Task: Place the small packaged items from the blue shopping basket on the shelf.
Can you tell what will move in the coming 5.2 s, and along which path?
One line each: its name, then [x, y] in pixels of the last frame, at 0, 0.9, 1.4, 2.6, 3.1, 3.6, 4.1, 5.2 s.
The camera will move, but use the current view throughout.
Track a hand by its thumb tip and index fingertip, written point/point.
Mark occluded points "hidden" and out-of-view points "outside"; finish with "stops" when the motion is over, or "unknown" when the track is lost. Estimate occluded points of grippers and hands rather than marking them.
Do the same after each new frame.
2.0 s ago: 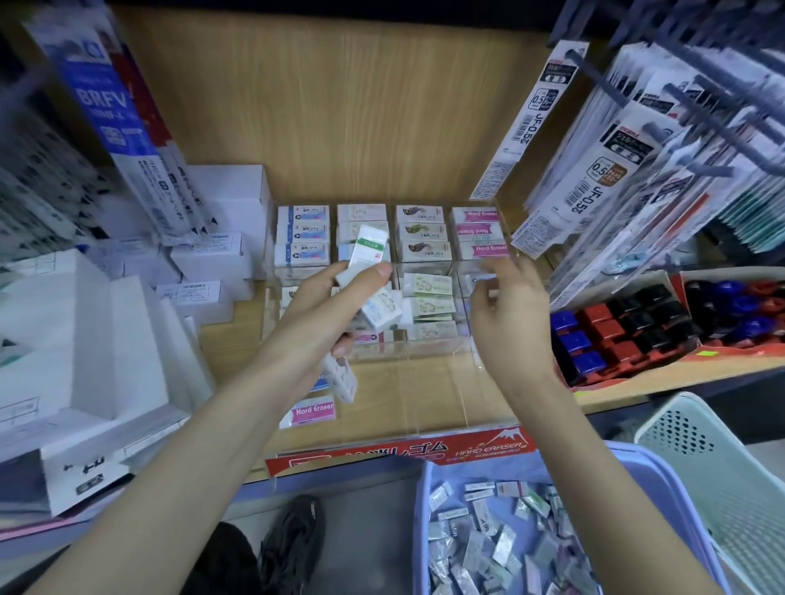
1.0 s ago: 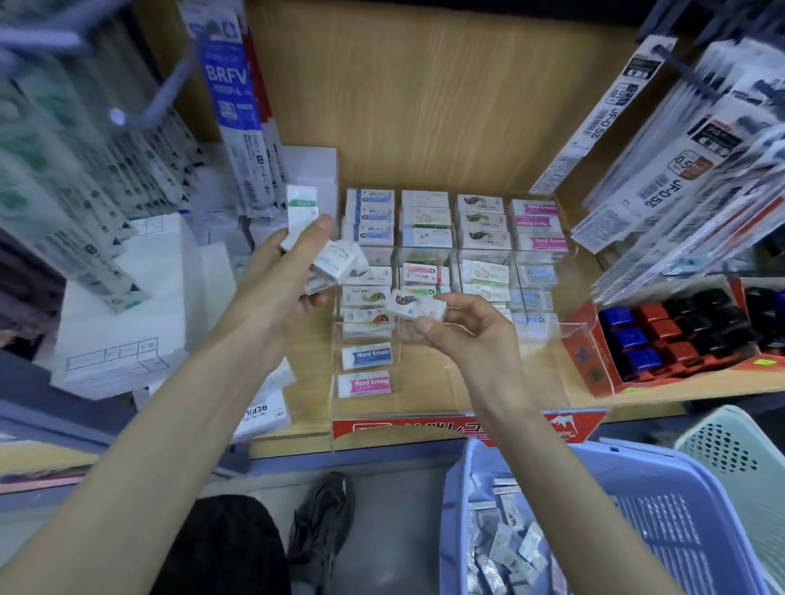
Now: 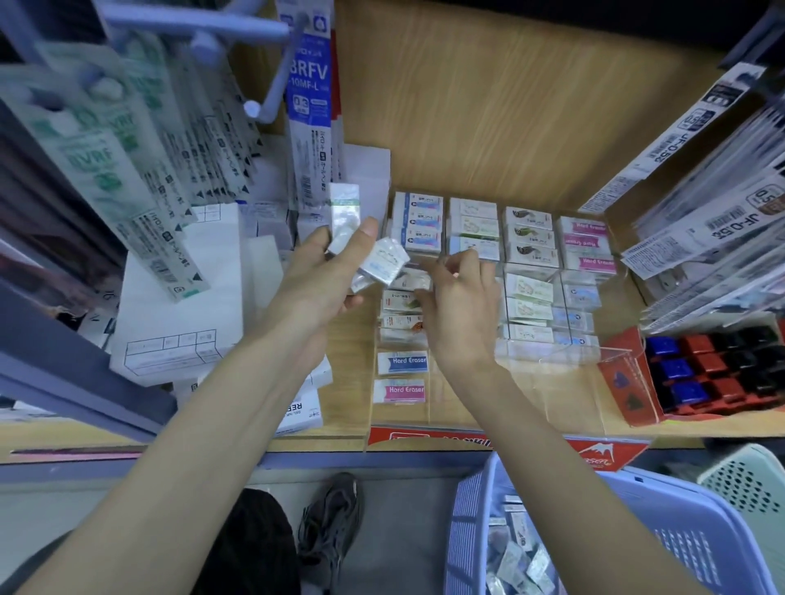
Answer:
white eraser with pale blue label: [384, 260] [451, 306] [553, 368] hidden hidden hidden hidden hidden
white eraser with brown picture: hidden [418, 325] [409, 309] [426, 288] [457, 316] [525, 342] [508, 313] [406, 280]
white eraser with green stripe: [345, 213] [432, 266] [403, 237] [416, 217] [455, 243] [437, 238] [401, 219] [361, 212]
white eraser with green stripe: hidden hidden [425, 286] [440, 262] [472, 292] [448, 283] [414, 263] [379, 257]
left hand: [374, 217]/[374, 229] [432, 249]/[459, 280] [403, 233]/[422, 261] [412, 211]/[433, 240] [455, 243]/[469, 265] [437, 237]/[449, 256] [404, 216]/[417, 231] [363, 210]/[378, 228]
right hand: [426, 295]/[430, 270] [458, 328]/[462, 292] [556, 384]/[565, 355] [541, 321]/[543, 308] [497, 313]/[515, 264] [544, 330]/[544, 320] [522, 318]/[535, 303] [431, 298]/[420, 273]

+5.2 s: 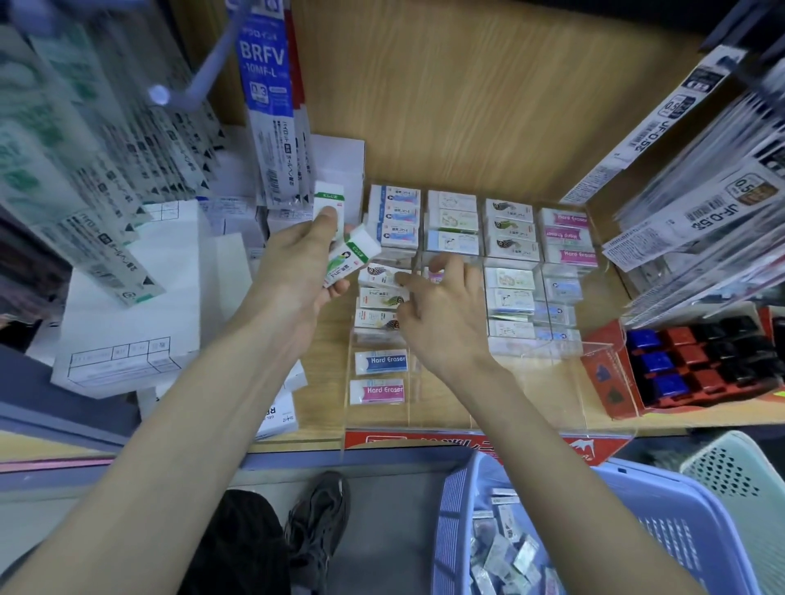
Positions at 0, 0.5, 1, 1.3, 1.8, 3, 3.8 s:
white eraser with green stripe: [329, 207] [347, 213] [435, 256] [463, 280] [480, 297] [451, 308] [462, 322]
white eraser with green stripe: [350, 255] [365, 262] [454, 306] [497, 315] [516, 335] [450, 314] [459, 337]
left hand: [332, 205]/[348, 224] [352, 217]/[368, 232] [435, 269]/[455, 256] [457, 269]/[483, 273] [471, 307]/[495, 275] [390, 261]/[404, 253] [573, 556]/[575, 551]
right hand: [409, 295]/[398, 269] [424, 274]/[415, 253] [472, 296]/[479, 276] [514, 307]/[523, 290] [531, 329]/[539, 310] [454, 316]/[443, 281] [647, 561]/[621, 546]

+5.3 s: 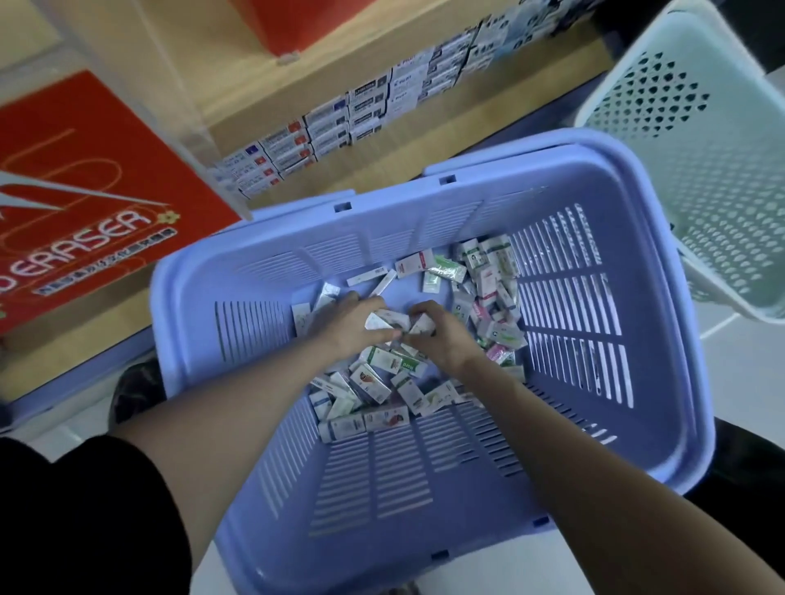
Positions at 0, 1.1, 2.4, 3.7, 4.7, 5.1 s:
white eraser with brown picture: hidden [160, 408] hidden hidden outside outside
right hand: [399, 333]/[408, 317] outside/[266, 516] unknown

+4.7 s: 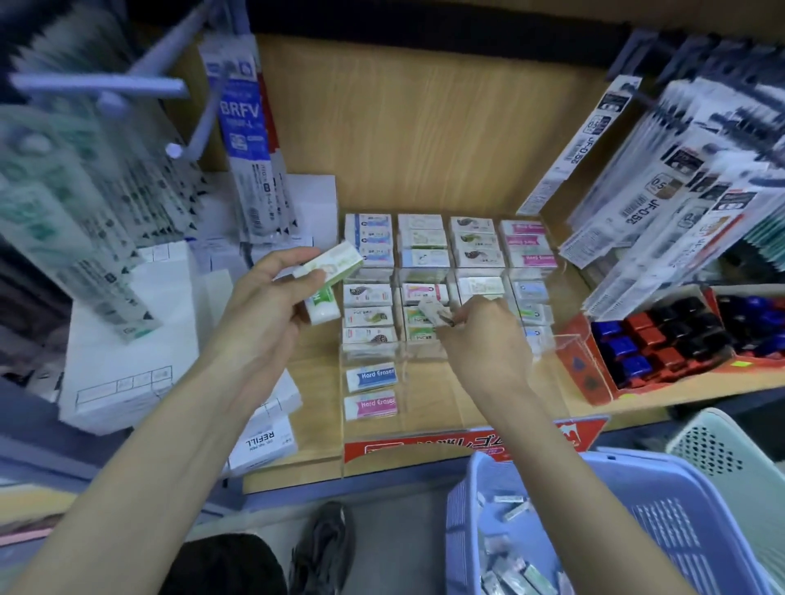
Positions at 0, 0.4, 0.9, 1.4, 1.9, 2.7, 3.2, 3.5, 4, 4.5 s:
green Hard Eraser: [320, 302] [326, 302] [301, 290] [330, 299] [368, 312] [418, 319] [397, 362] [386, 413] [368, 402] [371, 413]
white eraser with pale green label: [329, 264] [339, 264] [312, 254] [360, 281] [477, 320] [495, 328] stops
white eraser with brown picture: [437, 314] [439, 312] [365, 292] hidden hidden [367, 293] stops
left hand: [324, 273]/[326, 249] [335, 275]/[336, 249] [310, 257]/[287, 230] [356, 283]/[348, 250] [367, 301]/[384, 289] [410, 316]/[410, 305] [383, 326]/[361, 317] [354, 327]/[340, 316] [349, 314]/[344, 310] [357, 308]/[351, 300]
right hand: [449, 324]/[458, 317] [433, 314]/[449, 301] [377, 311]/[370, 290] [374, 301]/[367, 251] [485, 338]/[486, 312] [501, 330]/[489, 311] [406, 373]/[404, 340] [388, 411]/[375, 383] [378, 394]/[368, 375] [378, 406]/[372, 385]

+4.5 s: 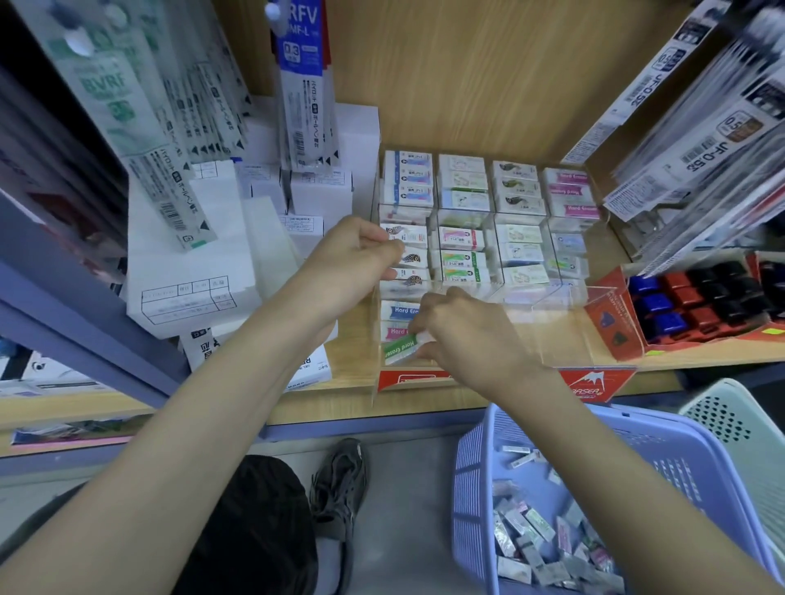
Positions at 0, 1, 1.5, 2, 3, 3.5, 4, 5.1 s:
small white wrapped eraser: hidden [491, 320] [502, 310] [517, 282] hidden hidden hidden hidden
left hand: [402, 239]/[394, 233] [484, 351]/[487, 316] [504, 312]/[492, 300] [496, 261]/[503, 262] [509, 323]/[476, 261] [566, 517]/[562, 495] [587, 497]/[611, 473] [596, 519]/[601, 490]
right hand: [412, 341]/[406, 323] [511, 315]/[501, 291] [510, 306]/[503, 303] [508, 294]/[516, 265] [731, 462]/[705, 442] outside/[700, 579] outside/[713, 577] outside/[696, 580]

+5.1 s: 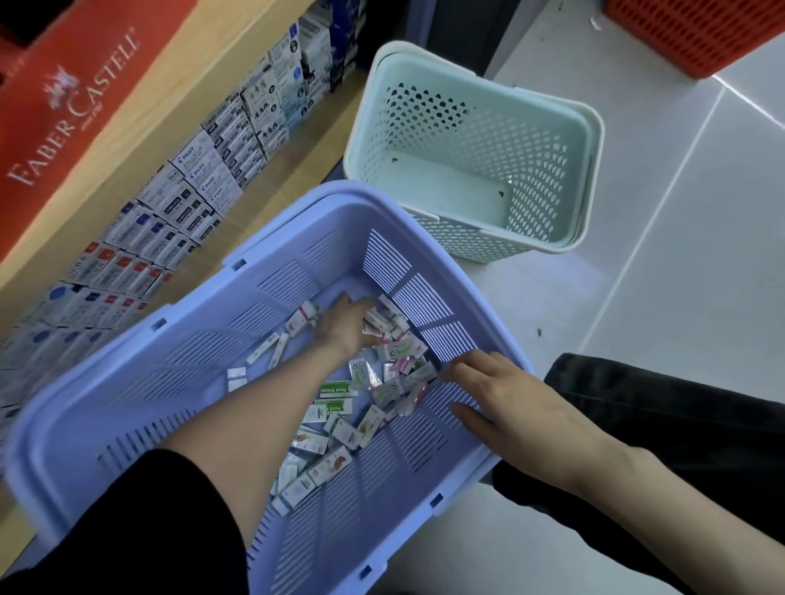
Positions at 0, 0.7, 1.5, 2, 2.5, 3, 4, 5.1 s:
left hand: [380, 336]/[374, 297] [305, 463]/[247, 363] unknown
right hand: [446, 393]/[433, 373] [170, 484]/[208, 415] unknown

